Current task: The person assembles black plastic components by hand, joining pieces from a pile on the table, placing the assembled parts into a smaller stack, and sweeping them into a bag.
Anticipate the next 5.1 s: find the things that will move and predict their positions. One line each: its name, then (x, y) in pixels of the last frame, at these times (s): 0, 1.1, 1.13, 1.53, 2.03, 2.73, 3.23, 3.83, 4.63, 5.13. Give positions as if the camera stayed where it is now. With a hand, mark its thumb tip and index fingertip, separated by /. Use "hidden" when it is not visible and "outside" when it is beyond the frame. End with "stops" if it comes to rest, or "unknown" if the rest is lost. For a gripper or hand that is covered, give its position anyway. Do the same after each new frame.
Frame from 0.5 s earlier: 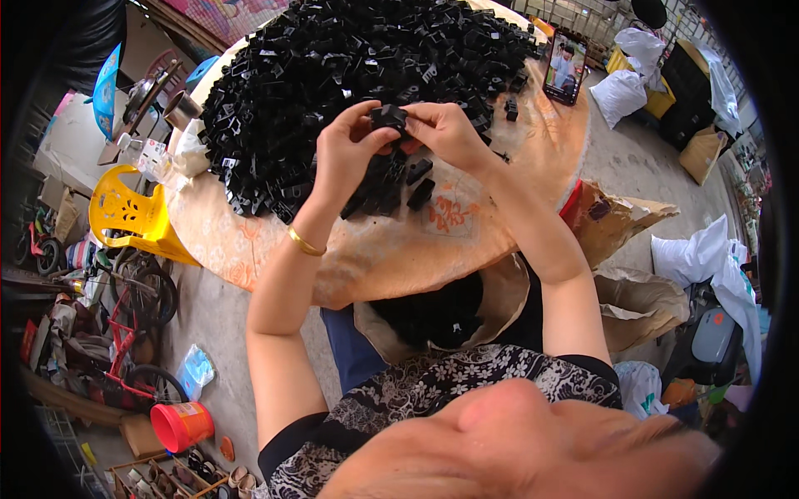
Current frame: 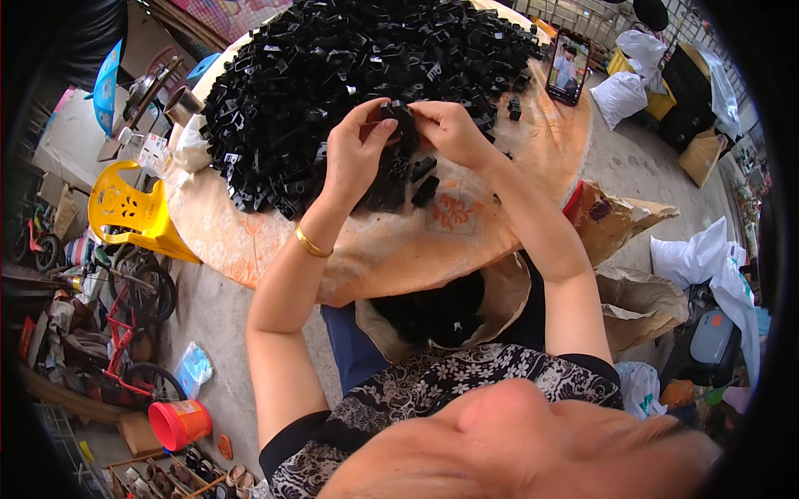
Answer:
black plastic component: (397, 116) (385, 118) (383, 118) (451, 235) (451, 249) stops
black plastic component: (426, 191) (426, 191) (426, 191) (426, 191) (436, 178) (393, 107) (393, 110) (416, 127) (454, 209) (464, 222)
black plastic component: (423, 168) (423, 168) (423, 168) (423, 168) (423, 168) (423, 168) (423, 168) (423, 168) (423, 168) (418, 153)
left hand: (391, 121)/(390, 99) (392, 121)/(388, 99) (391, 120)/(388, 98) (458, 254)/(462, 219) (440, 187)/(434, 173) (396, 123)/(389, 103) (393, 120)/(386, 99) (408, 135)/(407, 110) (452, 215)/(460, 183) (418, 152)/(418, 135)
right hand: (415, 120)/(400, 113) (403, 123)/(389, 93) (403, 124)/(389, 89) (461, 93)/(463, 83) (449, 114)/(451, 98) (408, 119)/(410, 110) (408, 124)/(411, 114) (409, 152)/(399, 102) (483, 145)/(476, 116) (418, 100)/(424, 82)

